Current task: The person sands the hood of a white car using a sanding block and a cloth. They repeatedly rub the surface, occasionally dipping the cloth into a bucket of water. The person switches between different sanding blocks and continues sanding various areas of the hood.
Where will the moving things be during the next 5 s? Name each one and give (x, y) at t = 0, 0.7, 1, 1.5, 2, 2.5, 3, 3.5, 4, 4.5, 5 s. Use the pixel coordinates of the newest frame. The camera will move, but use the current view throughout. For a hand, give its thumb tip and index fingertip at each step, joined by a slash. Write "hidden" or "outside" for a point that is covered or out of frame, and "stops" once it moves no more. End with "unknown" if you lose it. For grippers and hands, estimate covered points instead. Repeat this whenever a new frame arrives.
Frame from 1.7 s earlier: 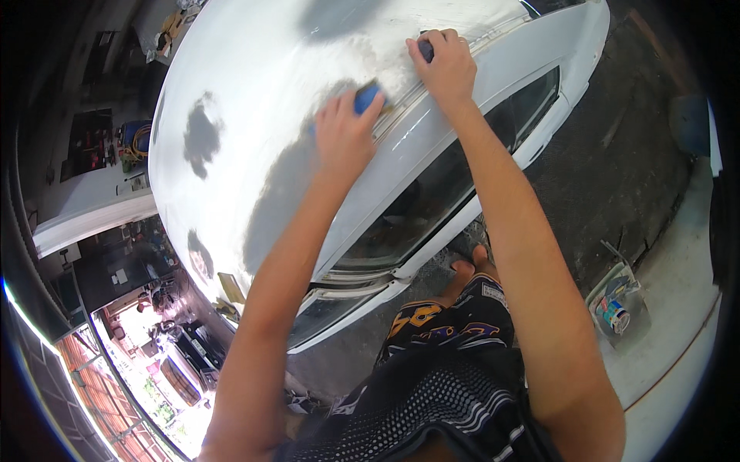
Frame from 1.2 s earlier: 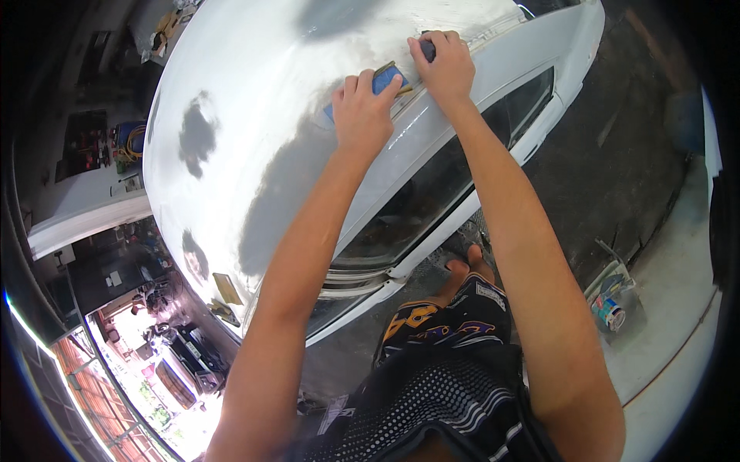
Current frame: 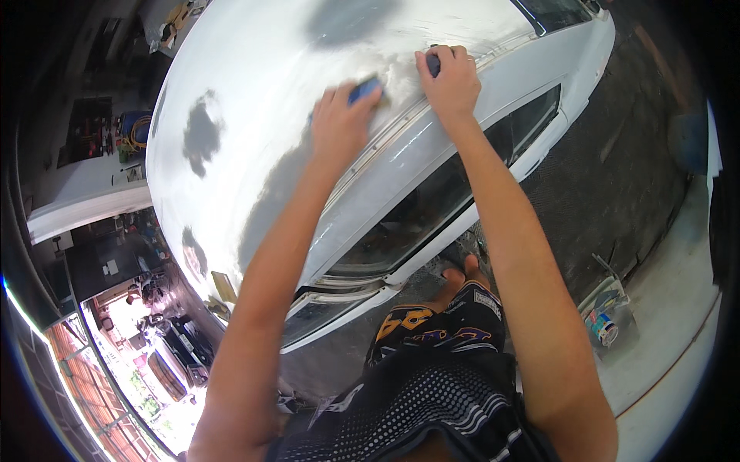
blue sanding block: (353, 97) (330, 136) (320, 85) (239, 275) (229, 278) (218, 278) stops
dark gray cloth: (434, 62) (446, 66) (445, 62) (459, 55) (463, 51) (461, 51) (461, 50) (460, 50) (459, 48) (456, 51) (455, 53)
dark gray sandpaper sheet: (378, 90) (351, 137) (350, 62) (219, 265) (213, 266) (256, 263) (283, 251) (298, 221) (260, 298) (275, 277) (281, 264)
left hand: (366, 112)/(377, 93) (340, 144)/(348, 122) (346, 84)/(350, 65) (216, 269)/(221, 263) (202, 276)/(201, 275) (245, 255)/(248, 254) (283, 254)/(280, 247) (295, 222)/(289, 217) (256, 303)/(252, 304) (306, 262)/(283, 255) (338, 232)/(306, 228)
right hand: (418, 56)/(432, 56) (426, 58)/(439, 58) (424, 55)/(438, 52) (437, 48)/(451, 47) (440, 46)/(455, 43) (438, 45)/(453, 41) (438, 44)/(454, 40) (437, 45)/(453, 39) (434, 46)/(451, 38) (434, 49)/(450, 43) (433, 51)/(447, 44)

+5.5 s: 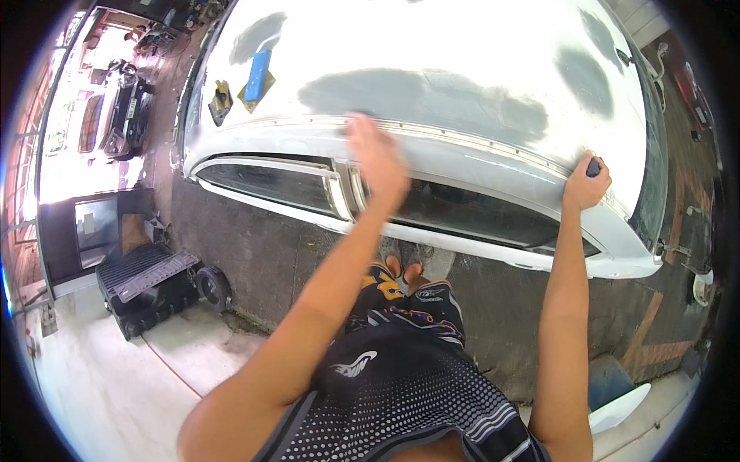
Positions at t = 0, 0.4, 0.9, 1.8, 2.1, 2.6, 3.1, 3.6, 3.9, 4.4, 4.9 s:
dark gray cloth: (593, 167) (596, 169) (593, 165) (509, 392) (473, 419) (487, 387) (582, 273) (580, 161) stops
dark gray sandpaper sheet: (358, 119) (379, 139) (501, 156) (500, 147) (500, 143) (348, 124) (474, 141) (511, 162) (286, 132) (350, 132) (450, 147)
left hand: (397, 140)/(371, 117) (390, 148)/(365, 127) (503, 193)/(505, 158) (463, 177)/(482, 152) (501, 181)/(513, 155) (380, 152)/(376, 122) (469, 176)/(482, 147) (506, 191)/(510, 157) (326, 136)/(309, 121) (379, 150)/(361, 127) (361, 151)/(350, 127)
right hand: (588, 152)/(596, 159) (590, 154)/(598, 162) (588, 152)/(596, 159) (516, 393)/(515, 394) (489, 418)/(486, 414) (508, 380)/(504, 377) (591, 256)/(590, 255) (572, 143)/(578, 146) stops

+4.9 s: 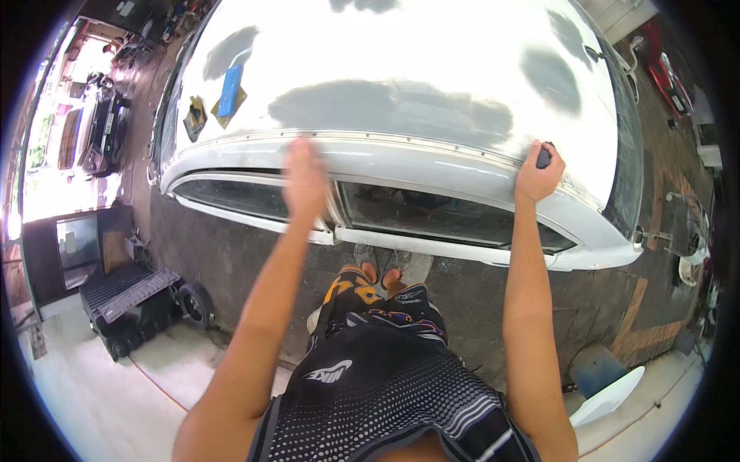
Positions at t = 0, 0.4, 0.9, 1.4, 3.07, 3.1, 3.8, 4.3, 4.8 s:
dark gray cloth: (543, 157) (547, 158) (550, 161) (368, 140) (447, 358) (449, 355) (494, 282) (504, 134) (273, 116)
dark gray sandpaper sheet: (415, 154) (491, 167) (238, 202) (264, 358) (552, 202) (556, 205) (273, 141) (240, 282) (241, 308)
left hand: (329, 164)/(317, 141) (488, 192)/(491, 165) (243, 223)/(234, 200) (265, 357)/(263, 355) (541, 205)/(558, 187) (544, 205)/(561, 187) (274, 160)/(271, 137) (242, 289)/(241, 279) (242, 312)/(239, 301)
right hand: (539, 143)/(547, 147) (539, 141)/(545, 145) (563, 157)/(562, 149) (351, 159)/(354, 134) (454, 356)/(461, 350) (454, 353)/(461, 346) (505, 278)/(511, 271) (480, 137)/(506, 122) (261, 120)/(265, 108)

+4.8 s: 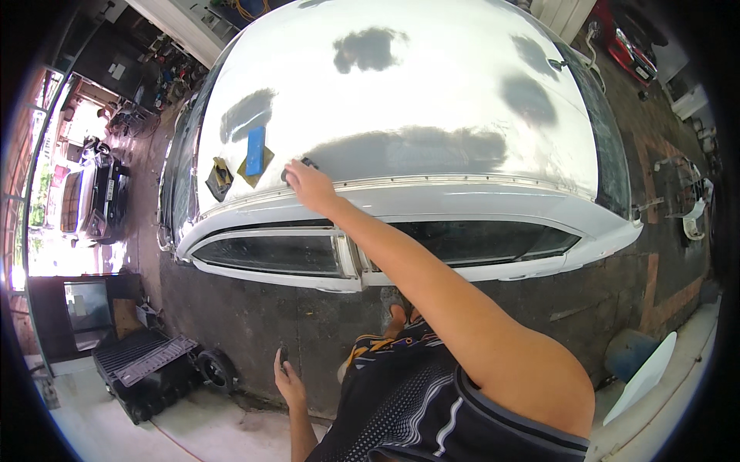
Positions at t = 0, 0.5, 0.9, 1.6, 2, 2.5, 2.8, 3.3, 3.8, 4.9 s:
blue sanding block: (256, 152) (256, 152) (256, 152) (255, 144) (322, 139) (481, 153) (350, 137) (531, 162) (336, 133) (326, 160)
dark gray cloth: (301, 170) (482, 173) (498, 172) (543, 171) (557, 179) (563, 182) (560, 181) (565, 186) (565, 180) (564, 178)
dark gray sandpaper sheet: (283, 358) (296, 318) (306, 260) (512, 170) (527, 165) (535, 168) (528, 166) (547, 173) (538, 164) (538, 169)
left hand: (285, 361)/(280, 352) (287, 322)/(290, 314) (295, 257)/(304, 250) (264, 141)/(254, 149) (325, 149)/(318, 140) (460, 170)/(458, 155) (357, 150)/(347, 142) (518, 180)/(514, 170) (345, 145)/(339, 130) (338, 164)/(319, 152)
right hand: (291, 174)/(291, 163) (504, 153)/(504, 146) (473, 174)/(501, 157) (522, 165)/(532, 162) (535, 164)/(545, 161) (541, 166)/(551, 165) (539, 168)/(547, 166) (551, 179)/(560, 175) (543, 175)/(550, 173) (547, 177)/(552, 174)

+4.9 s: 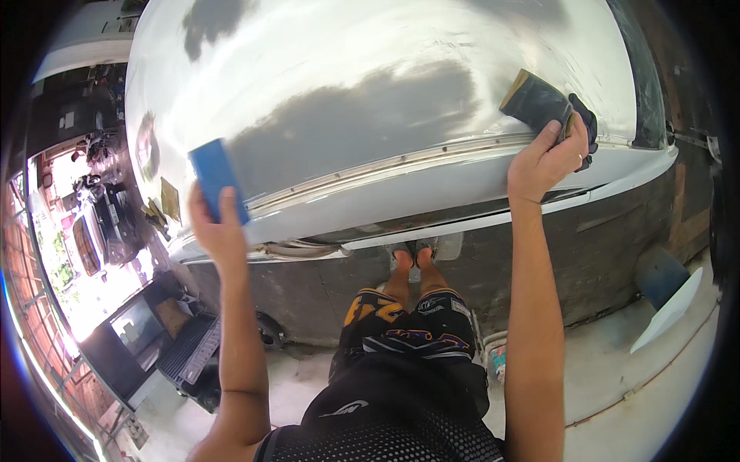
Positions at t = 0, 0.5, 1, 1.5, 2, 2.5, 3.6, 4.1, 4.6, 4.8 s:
blue sanding block: (217, 181) (183, 195) (230, 275) (321, 382) (333, 391) (318, 341) (319, 341) (317, 353) (398, 341) (417, 302)
dark gray cloth: (584, 127) (580, 127) (568, 146) (568, 146) (568, 146) (568, 146) (568, 146) (547, 123) (522, 244) (483, 225)
dark gray sandpaper sheet: (536, 104) (529, 87) (399, 229) (363, 290) (337, 298) (357, 257) (327, 300) (320, 308) (402, 257) (417, 191)
left hand: (226, 189)/(205, 180) (185, 191)/(183, 190) (237, 247)/(228, 227) (356, 313)/(327, 290) (339, 316)/(295, 291) (359, 303)/(342, 292) (339, 320)/(330, 302) (333, 317)/(323, 299) (389, 259)/(401, 239) (410, 191)/(426, 179)
right hand: (552, 121)/(563, 112) (548, 102)/(561, 96) (419, 233)/(417, 221) (371, 304)/(357, 281) (359, 318)/(363, 290) (363, 259)/(363, 244) (506, 140)/(553, 118) (527, 95)/(530, 97) (477, 181)/(475, 147) (430, 123)/(432, 132)

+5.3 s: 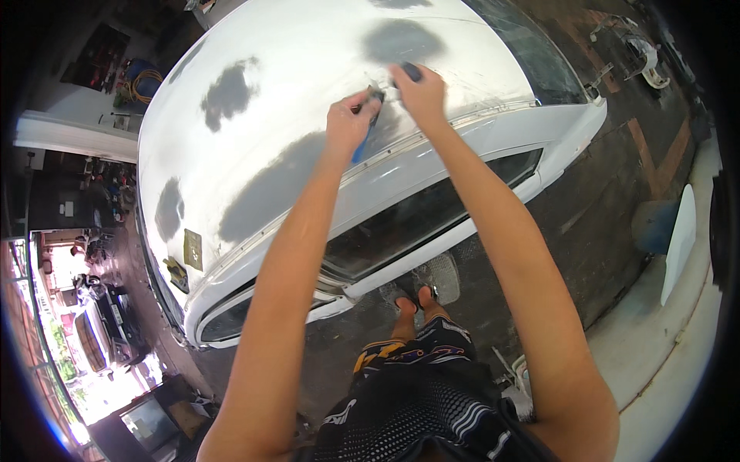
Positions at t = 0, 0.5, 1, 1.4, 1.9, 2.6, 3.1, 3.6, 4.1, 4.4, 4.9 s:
blue sanding block: (362, 139) (352, 111) (339, 131) (352, 125) (354, 109) (336, 108) (309, 151) (337, 156) (347, 157) (344, 160) (381, 130)
dark gray cloth: (409, 73) (439, 106) (443, 107) (442, 108) (437, 106) (439, 107) (444, 108) (446, 107) stops
dark gray sandpaper sheet: (375, 99) (382, 104) (365, 128) (372, 121) (377, 92) (360, 95) (307, 139) (348, 148) (364, 143) (369, 141) (412, 115)
left hand: (374, 106)/(373, 97) (376, 127)/(385, 112) (362, 139)/(372, 125) (372, 133)/(375, 119) (381, 115)/(383, 100) (358, 117)/(363, 104) (324, 154)/(320, 140) (351, 173)/(358, 155) (361, 172)/(370, 154) (365, 165)/(376, 151) (396, 145)/(409, 132)
right hand: (392, 68)/(396, 81) (429, 104)/(439, 102) (429, 107)/(439, 104) (430, 105)/(440, 103) (426, 104)/(436, 102) (425, 105)/(435, 102) (430, 106)/(439, 103) (432, 105)/(443, 101) stops

